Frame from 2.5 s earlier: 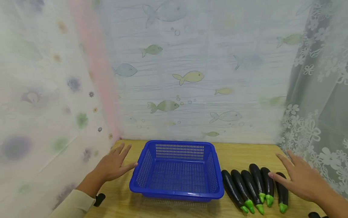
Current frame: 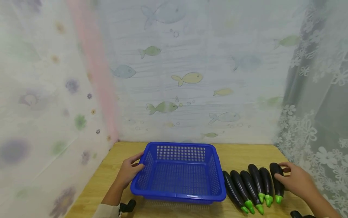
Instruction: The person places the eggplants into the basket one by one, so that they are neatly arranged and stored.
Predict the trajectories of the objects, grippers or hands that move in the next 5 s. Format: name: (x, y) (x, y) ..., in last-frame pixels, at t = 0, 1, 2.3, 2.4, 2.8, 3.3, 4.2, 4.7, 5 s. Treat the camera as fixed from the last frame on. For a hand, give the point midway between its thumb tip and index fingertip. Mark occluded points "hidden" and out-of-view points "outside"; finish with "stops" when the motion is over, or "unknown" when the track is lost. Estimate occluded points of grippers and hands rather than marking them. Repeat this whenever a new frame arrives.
dark purple eggplant with green stem: (278, 182) (245, 164) (203, 159) (199, 159) (191, 161) (180, 163) (168, 169) (163, 174) (162, 175)
right hand: (274, 169) (242, 152) (200, 147) (197, 147) (188, 150) (178, 152) (167, 161) (164, 165) (162, 169)

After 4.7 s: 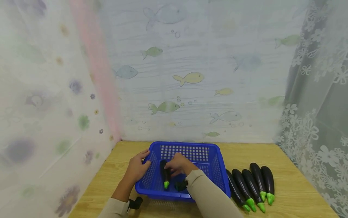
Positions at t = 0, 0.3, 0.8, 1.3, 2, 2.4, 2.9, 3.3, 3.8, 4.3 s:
dark purple eggplant with green stem: (165, 173) (164, 174) (158, 175) stops
right hand: (166, 165) (164, 168) (166, 167) (163, 167) (175, 158) (182, 158) (200, 156) (218, 156) (243, 157) (258, 160)

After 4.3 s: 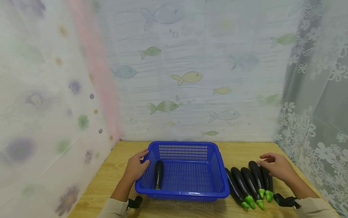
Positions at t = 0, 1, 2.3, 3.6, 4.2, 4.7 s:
dark purple eggplant with green stem: (268, 183) (267, 181) (259, 169) (234, 158) (220, 156) (211, 158)
right hand: (257, 158) (262, 166) (257, 154) (230, 142) (219, 140) (209, 143)

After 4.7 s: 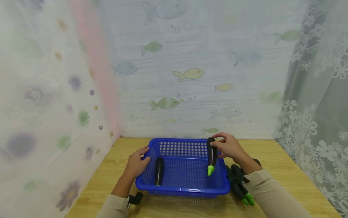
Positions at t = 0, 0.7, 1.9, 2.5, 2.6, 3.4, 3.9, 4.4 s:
dark purple eggplant with green stem: (212, 156) (199, 157) (179, 166) (171, 169) (171, 170) (167, 171) stops
right hand: (210, 140) (198, 143) (178, 152) (172, 157) (172, 158) (169, 160) (171, 157) (175, 151)

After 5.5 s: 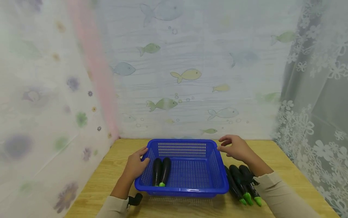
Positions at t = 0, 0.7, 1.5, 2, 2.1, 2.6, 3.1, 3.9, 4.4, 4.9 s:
dark purple eggplant with green stem: (257, 175) (257, 175) (257, 175) (258, 173) (258, 172) (252, 166) (244, 160) (230, 155) (221, 154) (213, 154)
right hand: (216, 145) (241, 152) (250, 161) (251, 160) (251, 158) (247, 152) (240, 146) (226, 142) (217, 141) (209, 140)

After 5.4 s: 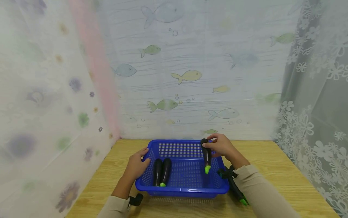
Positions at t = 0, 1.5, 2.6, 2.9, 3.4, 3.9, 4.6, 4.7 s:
dark purple eggplant with green stem: (207, 155) (188, 164) (176, 169) (175, 170) stops
right hand: (203, 142) (186, 151) (177, 158) (176, 159) (176, 160) (175, 161) (173, 155) (173, 154)

